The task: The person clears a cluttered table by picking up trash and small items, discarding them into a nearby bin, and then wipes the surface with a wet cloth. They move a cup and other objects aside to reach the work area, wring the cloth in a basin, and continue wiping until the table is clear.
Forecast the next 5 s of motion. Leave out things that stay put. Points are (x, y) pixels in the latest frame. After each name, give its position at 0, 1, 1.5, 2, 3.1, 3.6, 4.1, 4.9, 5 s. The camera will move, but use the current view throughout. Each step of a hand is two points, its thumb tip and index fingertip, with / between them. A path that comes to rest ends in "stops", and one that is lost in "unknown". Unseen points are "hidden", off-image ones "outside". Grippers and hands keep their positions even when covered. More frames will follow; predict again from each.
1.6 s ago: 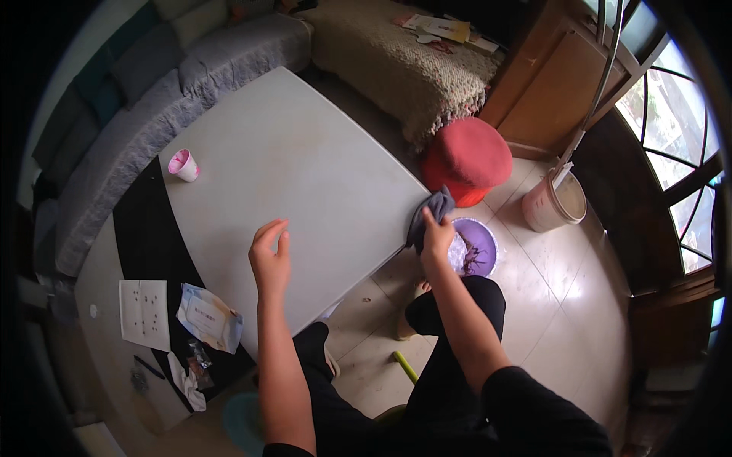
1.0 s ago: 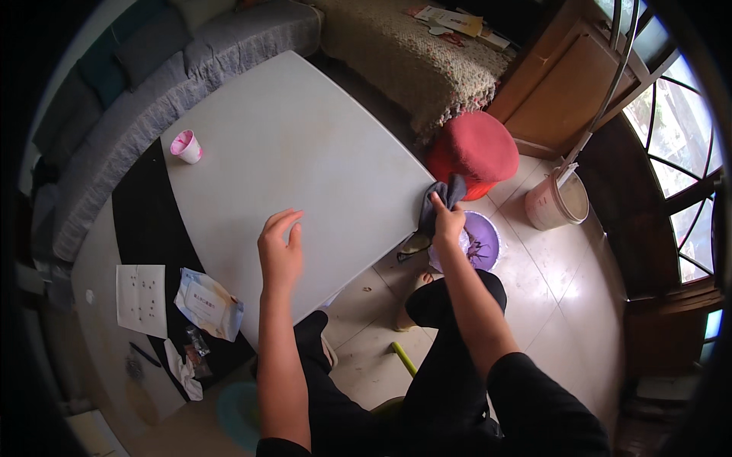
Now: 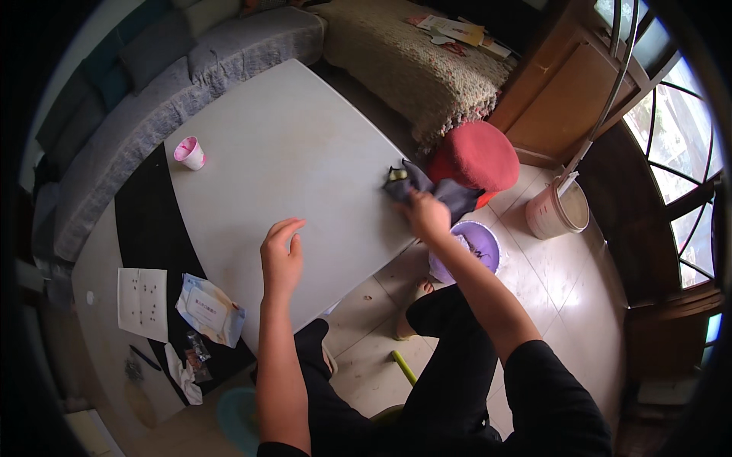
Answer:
gray and green cloth: (429, 191) (390, 184) (372, 167) (384, 184) (342, 124) (371, 161) (316, 154) (285, 164) (298, 153)
left hand: (292, 236)/(300, 222) (302, 230)/(307, 221) (293, 234)/(297, 223) (290, 235)/(293, 226) (294, 232)/(298, 223) (291, 233)/(294, 224) (299, 233)/(304, 225) (280, 236)/(283, 228) (278, 237)/(281, 229)
right hand: (399, 208)/(410, 192) (382, 180)/(383, 155) (362, 167)/(372, 143) (358, 198)/(376, 166) (338, 126)/(347, 108) (368, 168)/(369, 149) (310, 182)/(296, 167) (298, 195)/(287, 185) (304, 181)/(296, 170)

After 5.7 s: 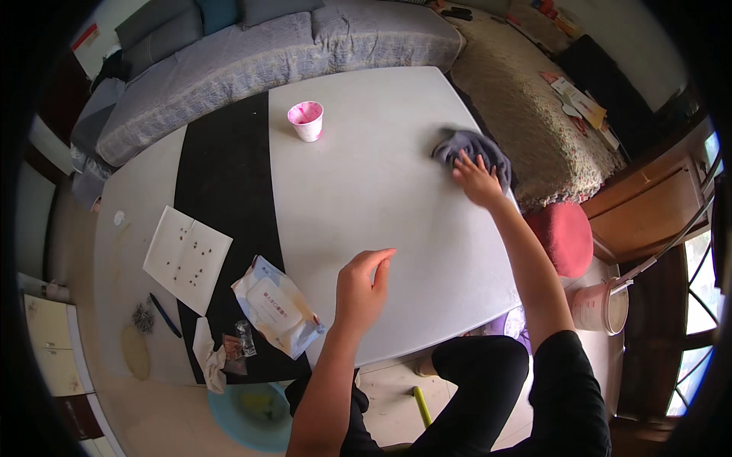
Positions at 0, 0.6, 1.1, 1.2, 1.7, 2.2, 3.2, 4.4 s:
gray and green cloth: (475, 157) (445, 133) (441, 140) (429, 153) (412, 180) (504, 223) (408, 251) (434, 199)
left hand: (387, 260)/(392, 250) (388, 257)/(391, 249) (387, 257)/(391, 248) (393, 255)/(397, 246) (361, 245)/(365, 235) (341, 244)/(347, 235) (358, 246)/(363, 236) (345, 216)/(317, 189)
right hand: (449, 177)/(448, 162) (438, 151)/(437, 142) (428, 153)/(427, 139) (412, 168)/(411, 152) (399, 199)/(402, 186) (479, 227)/(483, 220) (385, 276)/(375, 253) (402, 200)/(408, 174)

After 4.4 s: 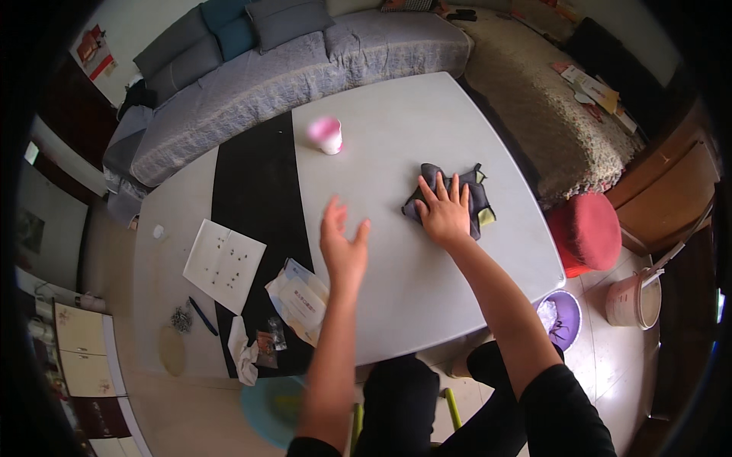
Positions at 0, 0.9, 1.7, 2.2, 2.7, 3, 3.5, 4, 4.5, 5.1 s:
gray and green cloth: (450, 199) (450, 201) (448, 200) hidden hidden hidden hidden (448, 201) (449, 201) (408, 314)
pink and white paper cup: (326, 135) (239, 172) (215, 206) stops
white booklet: (224, 265) (224, 265) (233, 271) (213, 271) (219, 271) (201, 266) stops
wet wipes pack: (300, 300) (300, 300) (300, 300) (300, 300) (300, 300) (300, 300) (300, 300) (311, 307) (182, 264) (190, 259)
left hand: (365, 221)/(337, 197) (259, 177)/(213, 163) (183, 274)/(180, 273) (163, 285)/(164, 284) (229, 308)/(222, 292) (220, 290)/(209, 275) (210, 264)/(208, 244) (293, 287)/(285, 268) (174, 284)/(176, 282) (267, 305)/(249, 288)

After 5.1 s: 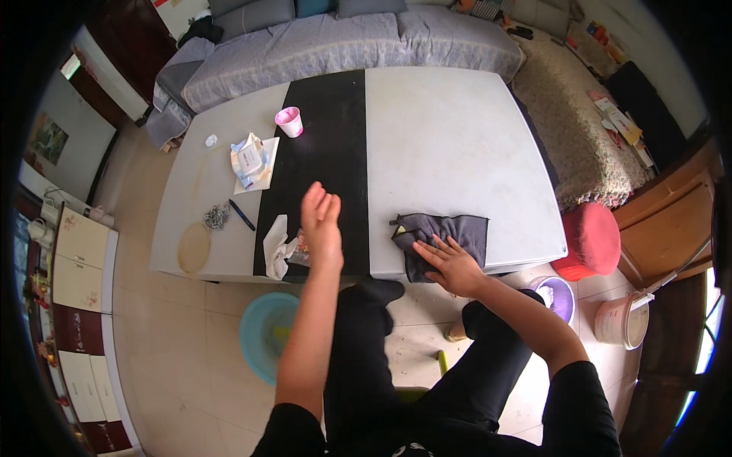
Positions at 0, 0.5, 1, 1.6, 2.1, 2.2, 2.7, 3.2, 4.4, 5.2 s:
gray and green cloth: (441, 242) (425, 158) (435, 199) (519, 229) (501, 194) (482, 196) (538, 197) (519, 214) stops
left hand: (330, 198)/(314, 184) (345, 189)/(351, 183) (357, 167)/(363, 164) (343, 171)/(350, 167) (364, 168)/(370, 165) (377, 178)/(380, 176) (395, 236)/(392, 234) (559, 244)/(557, 240) (553, 253)/(559, 246) (397, 201)/(395, 186)
right hand: (425, 275)/(414, 247) (397, 172)/(400, 151) (410, 218)/(429, 184) (511, 241)/(518, 220) (475, 204)/(482, 189) (451, 210)/(456, 193) (526, 218)/(532, 203) (513, 238)/(518, 224) (562, 306)/(568, 304) (572, 296)/(583, 282)

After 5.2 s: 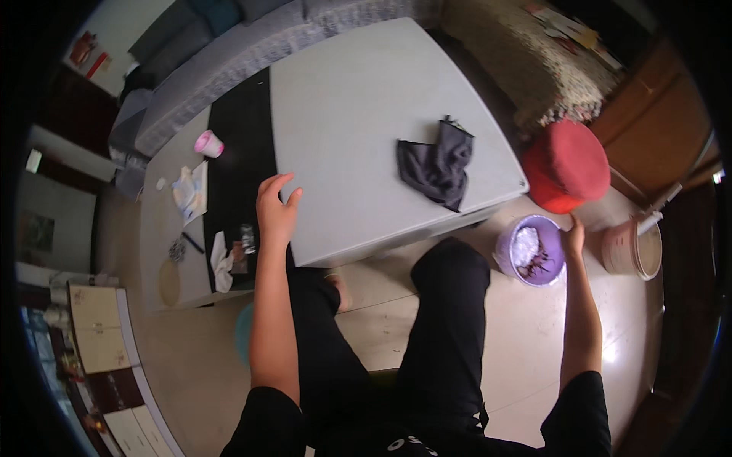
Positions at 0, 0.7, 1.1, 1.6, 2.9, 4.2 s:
gray and green cloth: (437, 163) (382, 145) (392, 155) (302, 183) (361, 89) (393, 153)
purple trash bin: (532, 249) (519, 234) stops
left hand: (297, 190)/(291, 176) (267, 209)/(269, 203) (261, 210)/(262, 206) (263, 210)/(264, 205) (305, 184)/(306, 179) (304, 183)/(306, 179)
right hand: (558, 231)/(567, 213) (383, 162)/(362, 139) (415, 161)/(406, 136) (323, 185)/(310, 171) (376, 92)/(377, 88) (418, 174)/(399, 157)

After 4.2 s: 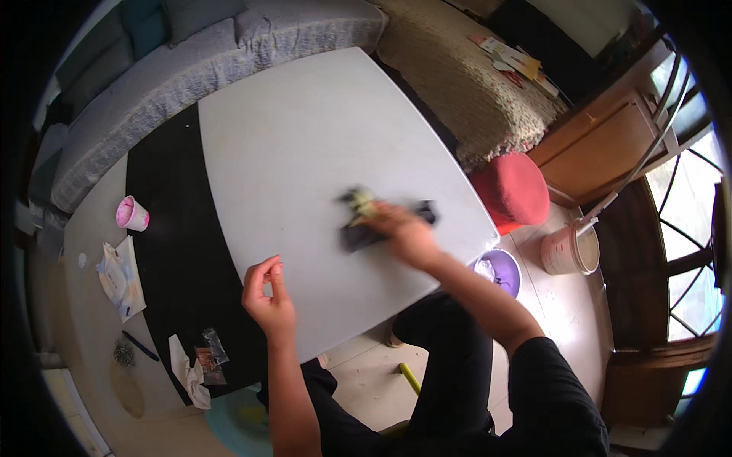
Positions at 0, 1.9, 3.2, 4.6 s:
gray and green cloth: (377, 221) (454, 183) (383, 88) (360, 139)
left hand: (275, 266)/(276, 260) (314, 276)/(315, 272) (335, 274)/(336, 265) (348, 270)/(353, 264)
right hand: (392, 234)/(370, 216) (444, 165)/(458, 151) (368, 78)/(380, 80) (367, 137)/(369, 130)

